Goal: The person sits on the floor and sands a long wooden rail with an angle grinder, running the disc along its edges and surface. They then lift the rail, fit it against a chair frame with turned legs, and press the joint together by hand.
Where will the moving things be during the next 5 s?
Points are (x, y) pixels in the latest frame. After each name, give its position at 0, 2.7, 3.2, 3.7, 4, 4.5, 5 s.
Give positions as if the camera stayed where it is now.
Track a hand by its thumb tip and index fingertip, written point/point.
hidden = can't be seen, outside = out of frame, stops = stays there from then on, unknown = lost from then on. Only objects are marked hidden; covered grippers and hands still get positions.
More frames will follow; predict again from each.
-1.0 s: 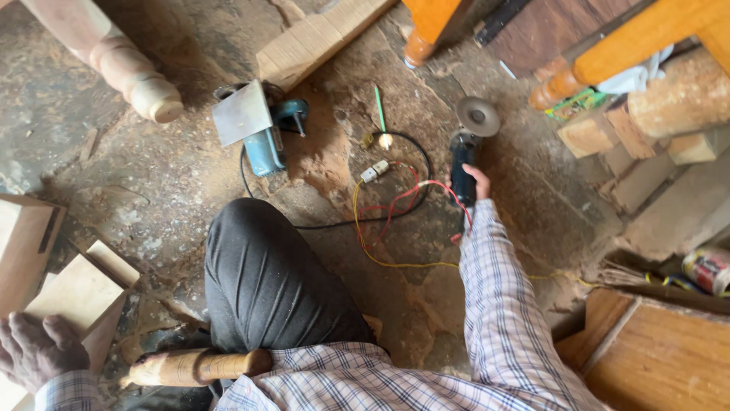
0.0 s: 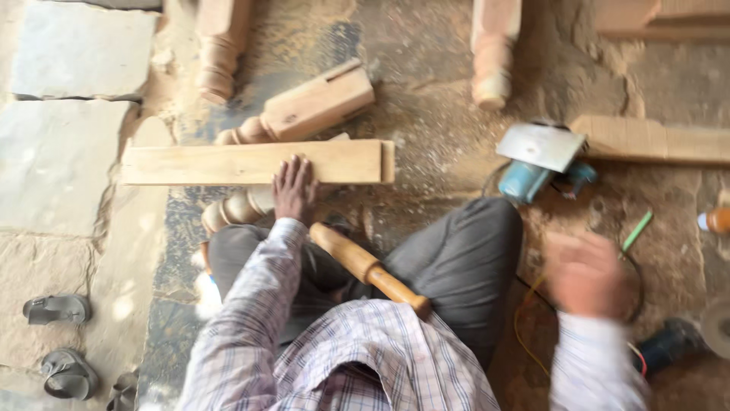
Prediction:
long wooden rail: (258, 163) hidden hidden outside outside outside outside
wooden mallet: (365, 267) (366, 258) (451, 39) (421, 72) (430, 75) (411, 85) (417, 89)
right hand: (564, 250)/(563, 259) (368, 296)/(366, 252) (415, 90)/(430, 57) (401, 123)/(411, 89) (405, 119)/(419, 88) (397, 121)/(403, 90) (406, 118)/(411, 94)

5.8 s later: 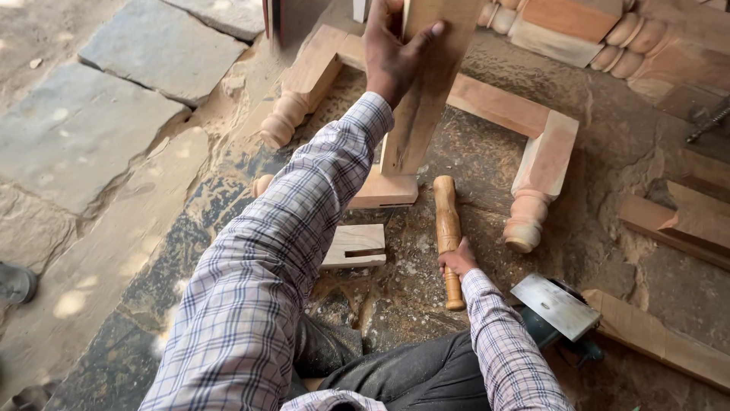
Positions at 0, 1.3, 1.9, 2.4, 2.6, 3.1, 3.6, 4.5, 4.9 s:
long wooden rail: (436, 51) hidden (316, 52) (237, 61) (192, 144) (298, 221) (315, 237) (271, 246) (258, 236)
wooden mallet: (449, 240) (454, 231) (455, 229) (449, 232) (433, 242) hidden hidden (392, 289) (392, 289)
right hand: (437, 258)/(453, 238) (434, 246)/(450, 239) (433, 246)/(448, 235) (429, 246)/(450, 235) (414, 245)/(432, 232) (382, 252)/(395, 243) unknown

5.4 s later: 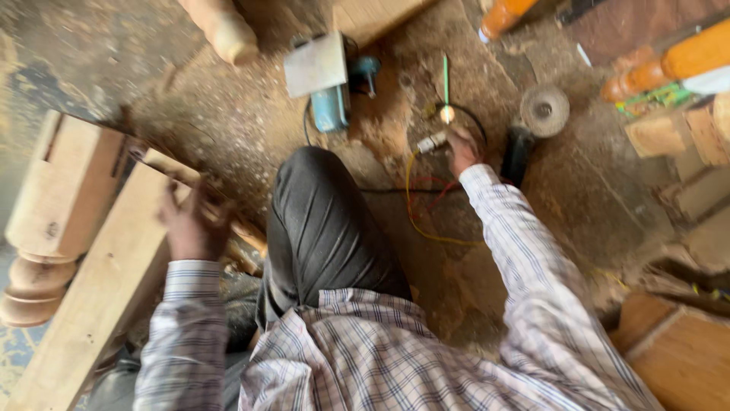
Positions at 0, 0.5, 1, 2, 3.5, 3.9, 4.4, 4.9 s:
long wooden rail: (97, 285) (106, 288) (106, 288) (106, 288) (52, 326) (60, 336) (57, 340) (56, 341)
teal circular saw: (326, 82) (326, 82) (326, 82) (326, 82) (273, 71) (183, 119) (221, 144) (220, 142)
white socket on yellow wire: (425, 145) (423, 181) (410, 176) (414, 176) hidden hidden hidden hidden
white plug on red wire: (440, 138) (437, 176) (497, 240) (512, 240) hidden hidden hidden hidden
yellowish plug on black cord: (430, 111) (430, 111) (430, 111) (432, 162) hidden hidden hidden hidden
left hand: (235, 209)/(206, 178) (408, 191)/(409, 180) (409, 192)/(404, 188) (411, 176)/(411, 182) (178, 202)/(116, 163) (179, 196)/(129, 165) (170, 187)/(124, 161) (153, 182)/(121, 159)
right hand: (452, 148)/(446, 137) (449, 173)/(441, 169) (492, 217)/(489, 215) (437, 161)/(439, 156) (281, 30)/(284, 34) (206, 125)/(215, 121) (232, 155)/(241, 147) (233, 153)/(240, 145)

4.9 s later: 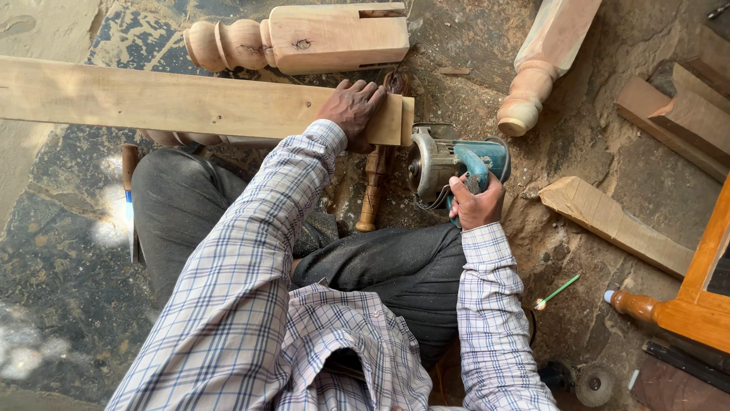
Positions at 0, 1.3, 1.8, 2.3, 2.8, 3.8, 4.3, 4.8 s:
long wooden rail: (203, 105) (197, 103) (195, 100) (194, 99) (209, 101) (257, 118) (233, 108) (230, 100)
teal circular saw: (459, 167) (457, 155) (459, 140) (459, 126) (486, 136) (529, 270) (537, 265) (537, 265)
left hand: (374, 113)/(383, 80) (372, 111)/(384, 82) (370, 127)/(382, 86) (366, 116)/(383, 86) (356, 118)/(378, 90) (359, 159)/(376, 99) (328, 148)/(367, 116) (278, 136)/(266, 106)
right hand: (453, 179)/(460, 181) (453, 166)/(460, 169) (451, 148)/(460, 152) (447, 131)/(457, 135) (506, 141)/(508, 142) (574, 285)/(571, 293) (540, 276)/(548, 277) (357, 143)/(362, 119)

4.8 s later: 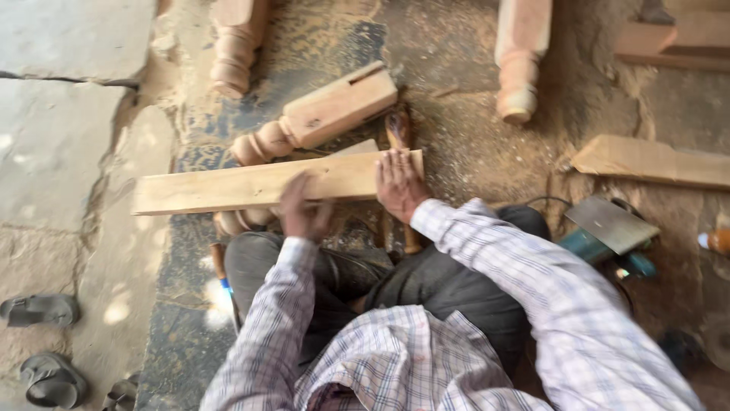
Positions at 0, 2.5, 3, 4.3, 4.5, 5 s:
long wooden rail: (277, 184) hidden outside outside outside outside
wooden mallet: (399, 137) (432, 98) (426, 95) (411, 98) (407, 100) (426, 98)
right hand: (383, 180)/(381, 160) (430, 124)/(443, 89) (429, 124)/(437, 89) (421, 126)/(431, 84) (421, 130)/(429, 84) (436, 118)/(456, 83)

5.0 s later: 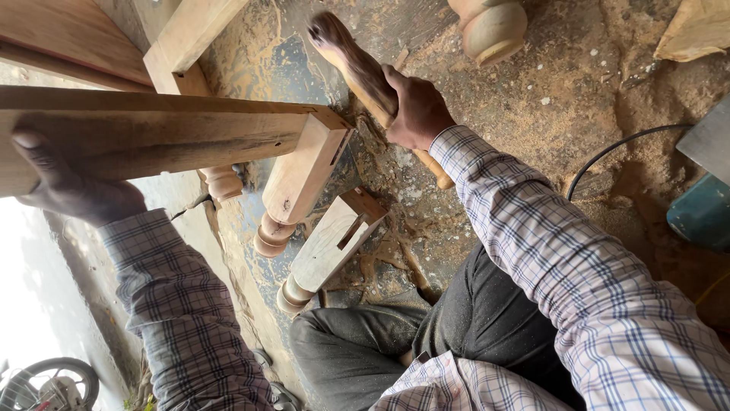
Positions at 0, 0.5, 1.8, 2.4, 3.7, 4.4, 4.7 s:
long wooden rail: (125, 135) (67, 136) (475, 249) (283, 190) (290, 209) (292, 211) (285, 224)
wooden mallet: (376, 97) (410, 87) (404, 80) stops
pinkish turned wooden leg with a knot: (300, 180) (300, 180) (277, 197) (241, 309) (265, 332) (256, 340) (257, 350)
left hand: (39, 144)/(13, 129) (107, 126)/(76, 126) (310, 197)/(282, 166) (256, 301)/(237, 308) (259, 300)/(223, 275) (258, 303)/(232, 272) (255, 293)/(225, 275)
right hand: (394, 124)/(393, 60) (350, 113)/(352, 57) (470, 333)/(485, 273) (289, 195)/(293, 180) (295, 200)/(305, 190) (291, 205)/(299, 196) (289, 217)/(303, 207)

